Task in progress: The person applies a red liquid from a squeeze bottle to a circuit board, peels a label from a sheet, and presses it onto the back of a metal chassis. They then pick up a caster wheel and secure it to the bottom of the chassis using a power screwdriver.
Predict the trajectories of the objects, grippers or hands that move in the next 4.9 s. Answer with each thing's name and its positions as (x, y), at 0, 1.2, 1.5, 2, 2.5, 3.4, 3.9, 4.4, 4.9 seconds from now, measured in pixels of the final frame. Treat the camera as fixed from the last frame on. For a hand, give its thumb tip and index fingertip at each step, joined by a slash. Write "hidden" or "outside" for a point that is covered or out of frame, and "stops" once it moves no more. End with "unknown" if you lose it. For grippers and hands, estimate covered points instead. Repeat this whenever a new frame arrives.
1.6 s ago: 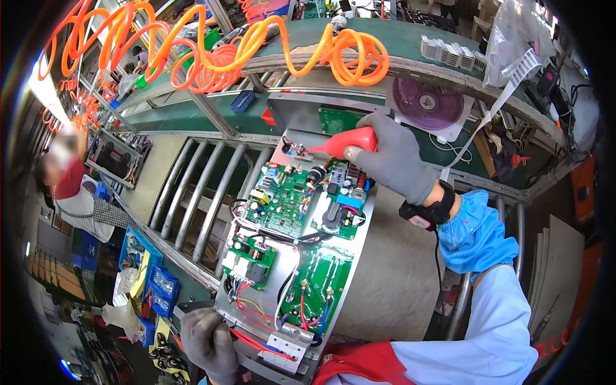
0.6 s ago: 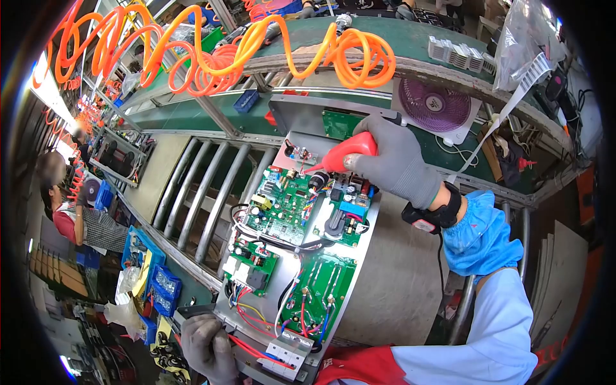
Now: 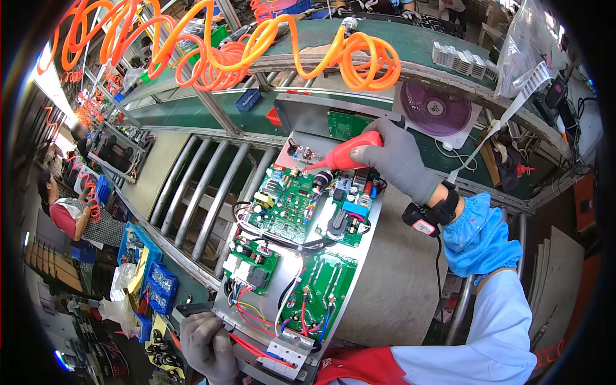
red squeeze bottle: (351, 152) (360, 151) (360, 150) (369, 137) (261, 374) (153, 295) (179, 285) stops
metal tweezers: hidden hidden hidden hidden hidden (182, 306) (182, 306) (182, 310) (159, 315)
left hand: (223, 336)/(219, 325) (222, 336)/(218, 325) (223, 335)/(218, 325) (221, 334)/(216, 325) (220, 382)/(208, 337) (178, 287)/(175, 281) (161, 344)/(158, 341) (172, 327)/(165, 323) (174, 325)/(168, 320)
right hand: (358, 153)/(368, 139) (365, 156)/(377, 138) (363, 154)/(376, 137) (380, 138)/(388, 129) outside (187, 357)/(194, 350) (172, 315)/(173, 309) (179, 319)/(179, 315) (154, 319)/(155, 316)

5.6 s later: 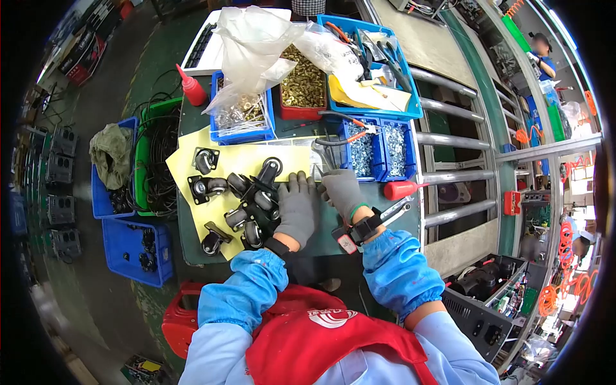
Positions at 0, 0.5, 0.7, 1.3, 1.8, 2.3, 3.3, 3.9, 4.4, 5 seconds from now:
metal tweezers: (326, 164) (330, 156) (336, 164) (369, 235) (448, 342) (446, 373) (454, 367) hidden hidden outside
purple rectangular label: (318, 164) (319, 150) (329, 148) (391, 224) (451, 346) (452, 371) (464, 356) (463, 354) hidden hidden
left hand: (313, 200)/(308, 177) (312, 204)/(306, 180) (316, 198)/(307, 183) (378, 220)/(376, 223) (443, 341)/(440, 338) (454, 365)/(452, 362) (465, 352)/(467, 349) (464, 350)/(464, 345) (456, 367)/(456, 372) (513, 357)/(517, 350)
right hand: (324, 181)/(318, 184) (333, 165)/(327, 161) (346, 175)/(337, 171) (381, 261)/(383, 247) (447, 357)/(446, 349) (449, 376)/(446, 375) (460, 362)/(459, 361) (458, 367)/(459, 365) (442, 369)/(445, 361) outside

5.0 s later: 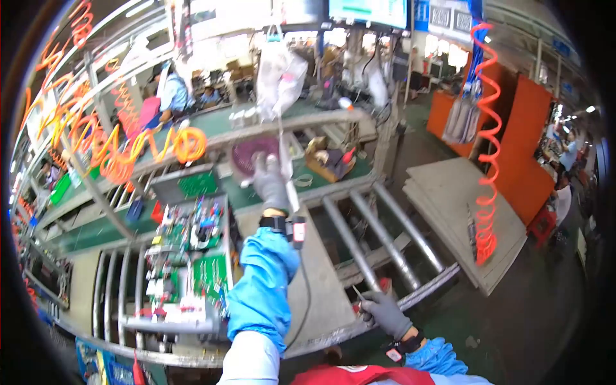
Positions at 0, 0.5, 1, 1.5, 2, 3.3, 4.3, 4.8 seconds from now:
metal tweezers: (359, 295) (392, 187) (318, 120) (317, 119) (325, 115) hidden (255, 344) (253, 325)
long white label strip: (285, 164) (289, 108) (304, 128) (307, 126) (302, 133) (282, 171) stops
small white barcode label: hidden hidden hidden (310, 105) (318, 101) hidden (231, 344) (233, 325)
left hand: (270, 157)/(264, 152) (289, 117)/(292, 117) (308, 117)/(310, 114) (312, 114)/(314, 112) (311, 121)/(314, 120) (315, 279)/(307, 275) (135, 319)/(138, 319) (202, 340)/(197, 325)
right hand: (365, 304)/(360, 299) (398, 195)/(392, 194) (327, 123)/(318, 124) (324, 122)/(317, 120) (335, 122)/(328, 119) (398, 161)/(398, 163) (264, 359)/(256, 348) (260, 342)/(252, 326)

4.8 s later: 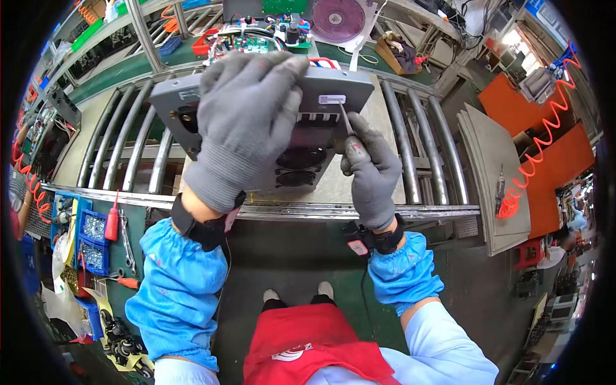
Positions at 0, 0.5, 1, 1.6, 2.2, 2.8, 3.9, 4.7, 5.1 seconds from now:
metal tweezers: (346, 119) (341, 117) (322, 179) (155, 320) (122, 299) stops
black cable with pink terminals: hidden hidden hidden hidden (157, 377) (137, 383) outside (470, 250) (472, 266)
pneumatic screwdriver: (500, 190) (500, 190) hidden hidden hidden hidden hidden (483, 196) (488, 200)
left hand: (291, 89)/(301, 59) (312, 94)/(309, 59) (320, 126)/(287, 84) outside (158, 379)/(157, 378) (140, 384)/(141, 382) outside (472, 251)/(471, 254) (475, 265)/(474, 266)
right hand: (349, 143)/(348, 116) (345, 139)/(345, 112) (323, 196)/(317, 179) (162, 327)/(155, 323) (125, 308)/(116, 299) (123, 311)/(114, 300) outside (488, 197)/(492, 194) (495, 196)/(492, 201)

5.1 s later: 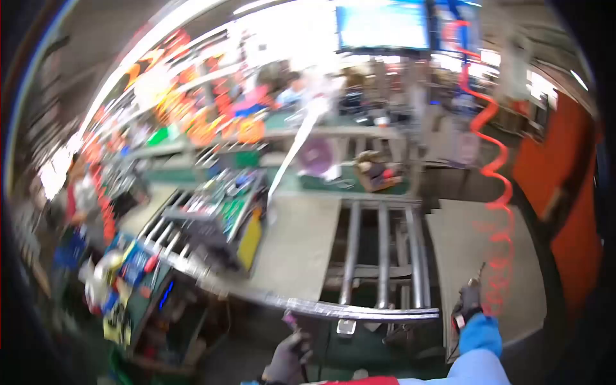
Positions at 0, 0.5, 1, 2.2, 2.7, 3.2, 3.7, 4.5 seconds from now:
black cable with pink terminals: (296, 335) (222, 368) (168, 348) (150, 248) (147, 241) (152, 234) (154, 241) (150, 242)
pneumatic screwdriver: (472, 294) (225, 361) (171, 343) (156, 274) (153, 268) (150, 271) stops
left hand: (300, 335)/(305, 338) (231, 372)/(244, 379) (172, 347)/(180, 353) (153, 250)/(161, 256) (149, 243)/(156, 250) (153, 232)/(165, 235) (157, 239)/(163, 248) (150, 238)/(162, 244)
right hand: (464, 287)/(461, 295) (231, 368)/(226, 362) (166, 335)/(169, 335) (150, 266)/(164, 261) (156, 257)/(153, 261) (145, 269)/(154, 269) stops

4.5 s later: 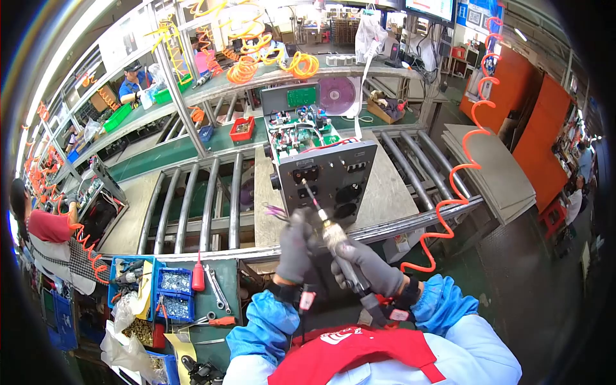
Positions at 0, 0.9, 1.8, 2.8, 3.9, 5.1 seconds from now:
black cable with pink terminals: (288, 220) (280, 232) (276, 230) (300, 216) (313, 194) (304, 196)
pneumatic screwdriver: (344, 258) (336, 248) (336, 248) (360, 269) (355, 244) (343, 250)
left hand: (300, 210)/(313, 211) (291, 224)/(302, 233) (265, 224)/(300, 227) (307, 212)/(315, 215) (321, 228)/(319, 226) (351, 275)/(352, 263)
right hand: (339, 250)/(331, 250) (330, 242)/(325, 234) (342, 227)/(325, 241) (358, 264)/(347, 261) (358, 226)/(343, 243) (339, 230)/(333, 239)

